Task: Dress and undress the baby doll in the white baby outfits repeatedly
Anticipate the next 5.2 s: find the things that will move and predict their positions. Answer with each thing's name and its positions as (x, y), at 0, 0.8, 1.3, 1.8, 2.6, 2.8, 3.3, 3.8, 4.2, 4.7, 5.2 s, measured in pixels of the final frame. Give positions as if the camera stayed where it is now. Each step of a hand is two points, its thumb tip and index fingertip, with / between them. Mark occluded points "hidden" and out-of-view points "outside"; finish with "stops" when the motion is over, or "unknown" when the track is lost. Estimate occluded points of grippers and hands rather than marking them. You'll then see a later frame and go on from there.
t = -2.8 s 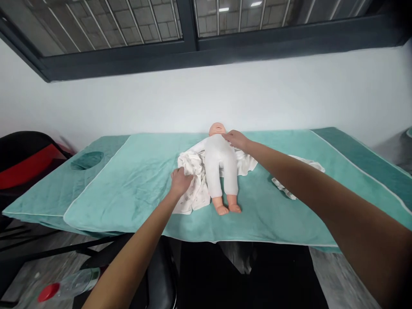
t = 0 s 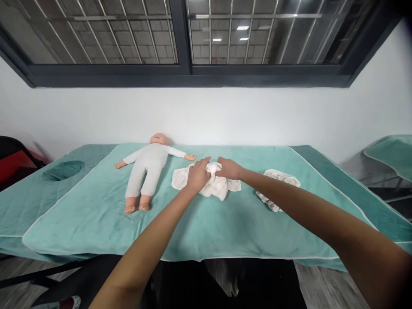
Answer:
white pants with small floral print: (212, 180) (204, 208) outside outside (117, 275) (117, 275) (117, 275) (117, 275) (117, 275) hidden hidden
white baby shirt: (207, 182) (196, 202) hidden hidden hidden hidden hidden hidden hidden hidden hidden
white pants with teal print: (280, 185) (280, 185) (280, 185) (280, 185) (281, 188) (282, 188) (280, 176) (208, 158) (209, 170) (260, 165) (306, 186)
left hand: (206, 172)/(210, 158) (201, 194)/(195, 181) (84, 295)/(59, 297) (117, 306)/outside (216, 186)/(217, 180) (230, 178)/(230, 175) (214, 171)/(216, 168) (201, 169)/(205, 160) (211, 171)/(217, 169) (218, 176)/(224, 174) (220, 176)/(224, 173)
right hand: (216, 174)/(217, 166) (208, 195)/(202, 184) (218, 194)/(214, 190) (221, 194)/(218, 194) (278, 207)/(284, 195) (273, 205)/(279, 196) (295, 152)/(296, 156) (231, 143)/(232, 148) (220, 189)/(223, 168) (281, 160)/(282, 159) (314, 187)/(317, 182)

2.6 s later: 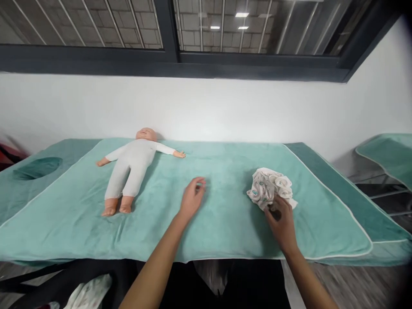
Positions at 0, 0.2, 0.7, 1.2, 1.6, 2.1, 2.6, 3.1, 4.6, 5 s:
white pants with teal print: (271, 188) (273, 189) (275, 178) (203, 158) (202, 174) (255, 169) (300, 191) (295, 201) stops
white shirt with teal-print sleeves: hidden hidden hidden (247, 181) (247, 181) (247, 181) (247, 181) (254, 184) (202, 208) (187, 228)
left hand: (203, 187)/(205, 181) (219, 178)/(220, 174) (202, 171)/(204, 167) (187, 168)/(192, 159) (198, 171)/(205, 168) (206, 176)/(213, 173) (208, 176)/(213, 173) (206, 174)/(212, 175) (187, 177)/(189, 179) (164, 194)/(163, 195)
right hand: (267, 208)/(274, 196) (262, 206)/(269, 196) (286, 153)/(287, 157) (218, 141)/(220, 146) (207, 190)/(212, 167) (272, 160)/(272, 159) (304, 188)/(308, 182) (249, 181)/(253, 185) (194, 179)/(201, 173) (217, 189)/(230, 177)

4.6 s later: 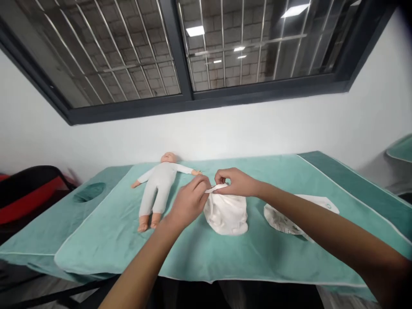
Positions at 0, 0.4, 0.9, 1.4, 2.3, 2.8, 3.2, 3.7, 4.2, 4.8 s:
white shirt with teal-print sleeves: (226, 210) (217, 225) (226, 233) (241, 224) (235, 196) (227, 204) (222, 190) stops
left hand: (209, 193)/(211, 194) (191, 209)/(190, 210) (221, 240)/(213, 241) (213, 207)/(213, 206) (172, 206)/(178, 190) (197, 190)/(194, 191) (199, 183)/(195, 184) stops
right hand: (214, 195)/(220, 189) (234, 202)/(245, 191) (264, 209)/(268, 212) (284, 205)/(283, 200) (284, 194)/(268, 184) (251, 182)/(251, 181) (239, 176)/(239, 174) (237, 173)/(235, 169) (224, 184)/(225, 174) (224, 188)/(222, 183)

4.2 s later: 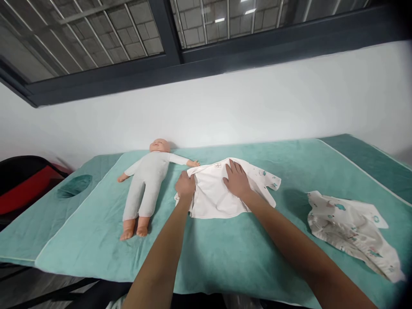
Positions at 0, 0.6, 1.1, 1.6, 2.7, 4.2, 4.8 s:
left hand: (191, 175)/(188, 176) (193, 177)/(190, 175) (194, 177)/(190, 175) (194, 180)/(191, 173) (196, 221)/(198, 220) (210, 179)/(205, 168) (210, 178)/(208, 171)
right hand: (225, 177)/(226, 164) (225, 182)/(222, 176) (251, 214)/(249, 203) (254, 206)/(251, 206) (256, 215)/(258, 219) (222, 172)/(227, 163) (222, 175)/(224, 169)

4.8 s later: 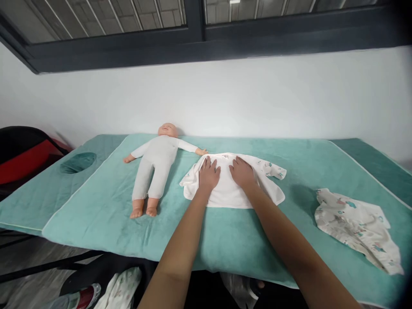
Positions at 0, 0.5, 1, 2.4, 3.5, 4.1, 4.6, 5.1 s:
baby doll: (159, 154) (159, 154) (159, 154) (159, 154) (159, 154) (158, 157) (161, 151) (222, 177)
white shirt with teal-print sleeves: (227, 181) (227, 180) (226, 180) (229, 181) (226, 183) (218, 188) stops
left hand: (219, 168)/(216, 160) (217, 169)/(215, 162) (187, 180)/(187, 172) (175, 171)/(177, 167) (175, 171)/(175, 160) (144, 156)/(153, 165) (143, 148)/(155, 154) (208, 182)/(214, 176)
right hand: (231, 166)/(233, 160) (227, 172)/(234, 162) (227, 172)/(233, 162) (195, 215)/(196, 192) (223, 182)/(220, 174) (168, 137)/(169, 142) (162, 126)/(158, 128) (220, 149)/(214, 148)

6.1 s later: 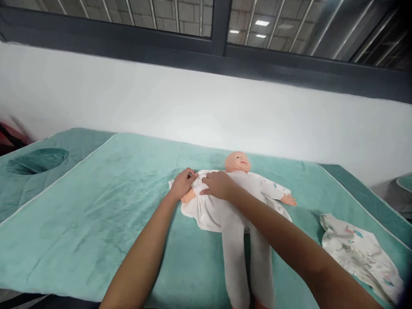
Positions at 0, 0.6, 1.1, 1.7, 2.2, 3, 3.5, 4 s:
baby doll: (244, 202) (247, 205) (244, 204) (245, 203) (244, 201) (240, 196) (228, 188) (225, 192)
white shirt with teal-print sleeves: (211, 209) (209, 203) (211, 194) (212, 198) (211, 189) (249, 208) (244, 201) (245, 199)
left hand: (198, 174)/(195, 178) (192, 169)/(188, 171) (228, 190)/(228, 192) (208, 176)/(206, 176) (228, 158)/(226, 157) (257, 175)/(259, 169) (249, 170)/(252, 167) (245, 174)/(249, 174)
right hand: (201, 194)/(206, 186) (215, 178)/(219, 176) (220, 178)/(217, 179) (265, 192)/(264, 208) unknown

